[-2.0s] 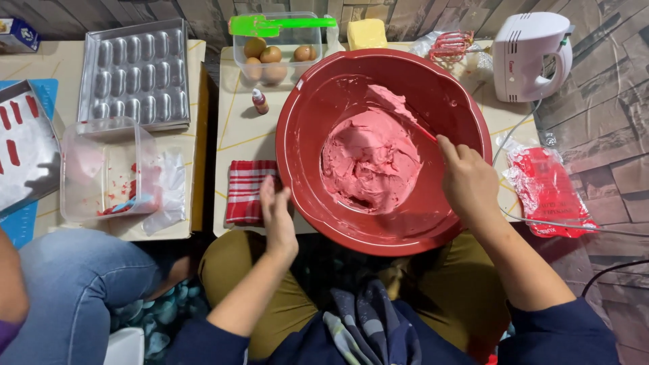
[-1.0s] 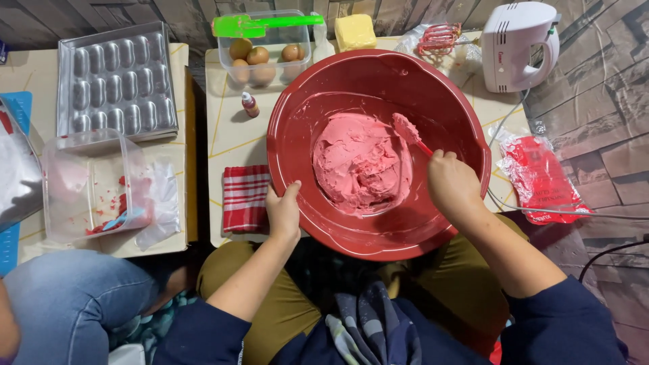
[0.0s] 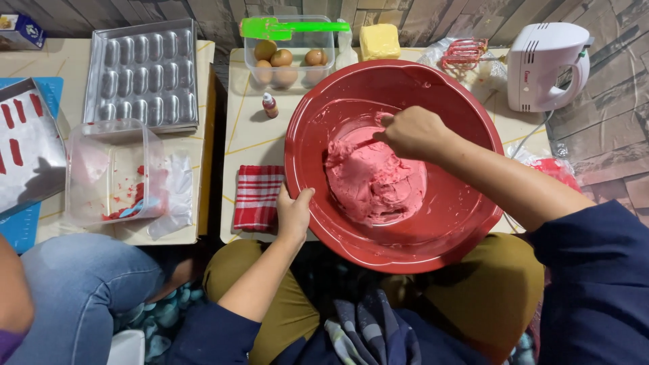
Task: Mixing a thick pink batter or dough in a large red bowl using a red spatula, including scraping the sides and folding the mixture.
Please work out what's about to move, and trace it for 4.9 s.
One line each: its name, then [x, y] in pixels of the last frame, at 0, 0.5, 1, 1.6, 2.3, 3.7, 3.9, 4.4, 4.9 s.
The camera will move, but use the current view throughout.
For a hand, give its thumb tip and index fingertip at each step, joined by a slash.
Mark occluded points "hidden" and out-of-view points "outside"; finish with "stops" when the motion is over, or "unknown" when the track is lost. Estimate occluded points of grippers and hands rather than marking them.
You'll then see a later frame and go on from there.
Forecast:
red spatula: [375, 139] [441, 174] [419, 162] [444, 165] [400, 143] [401, 151] [425, 160] [412, 143] [424, 148]
left hand: [317, 190]/[306, 177] [303, 167]/[296, 157] [312, 146]/[304, 140] [313, 163]/[301, 158] [316, 175]/[303, 159] [319, 185]/[303, 170] [318, 185]/[302, 171] [320, 186]/[304, 170] [313, 176]/[301, 160]
right hand: [393, 139]/[392, 141] [479, 184]/[461, 173] [430, 171]/[421, 162] [465, 192]/[465, 189] [422, 169]/[419, 155] [423, 175]/[413, 163] [451, 189]/[441, 171] [430, 155]/[430, 153] [446, 164]/[440, 156]

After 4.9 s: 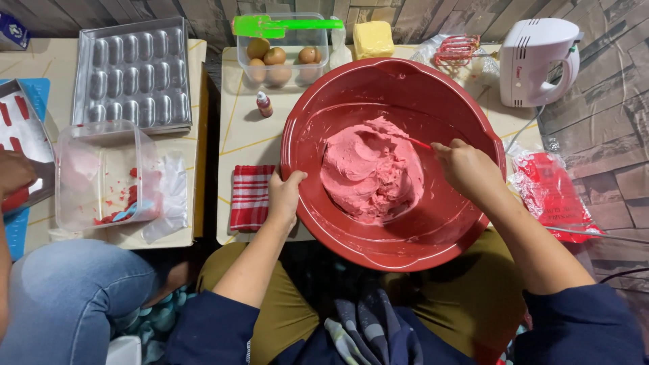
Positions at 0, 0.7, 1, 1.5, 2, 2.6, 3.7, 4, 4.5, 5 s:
large red mixing bowl: [392, 164] [392, 175] [394, 175] [393, 177] [392, 176] [394, 177] [393, 176] [394, 174] [392, 177] [389, 172]
red spatula: [421, 144] [368, 165] [422, 170] [404, 133] [359, 164] [451, 154] [405, 219] [411, 171] [442, 177] [407, 168]
thick pink dough: [372, 171] [374, 182] [372, 182] [372, 182] [372, 186] [373, 185] [372, 183] [372, 182] [372, 183] [369, 176]
left hand: [311, 174]/[298, 158] [307, 162]/[303, 147] [300, 163]/[301, 149] [309, 163]/[305, 148] [309, 163]/[306, 149] [301, 162]/[302, 149] [304, 153]/[304, 142] [304, 152]/[304, 141] [304, 153]/[303, 143] [301, 145]/[300, 137]
right hand: [443, 160]/[436, 152] [373, 167]/[376, 162] [442, 169]/[431, 163] [425, 135]/[426, 139] [361, 162]/[375, 159] [461, 155]/[487, 156] [423, 231]/[407, 220] [432, 188]/[416, 170] [473, 193]/[469, 185] [417, 177]/[409, 170]

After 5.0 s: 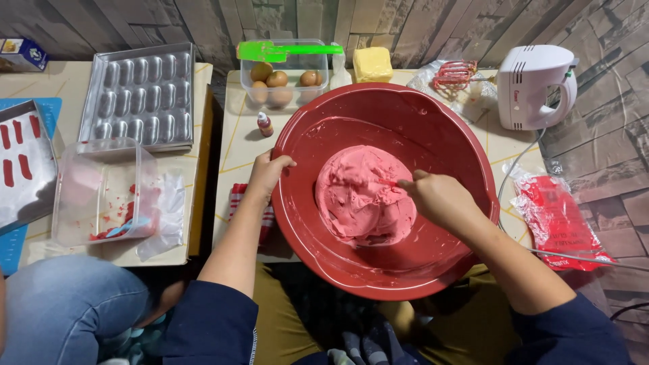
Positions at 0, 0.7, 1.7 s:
red spatula: [404, 188] [397, 160] [417, 164]
right hand: [414, 196]/[406, 189] [413, 173]/[405, 164] [435, 169]/[424, 161]

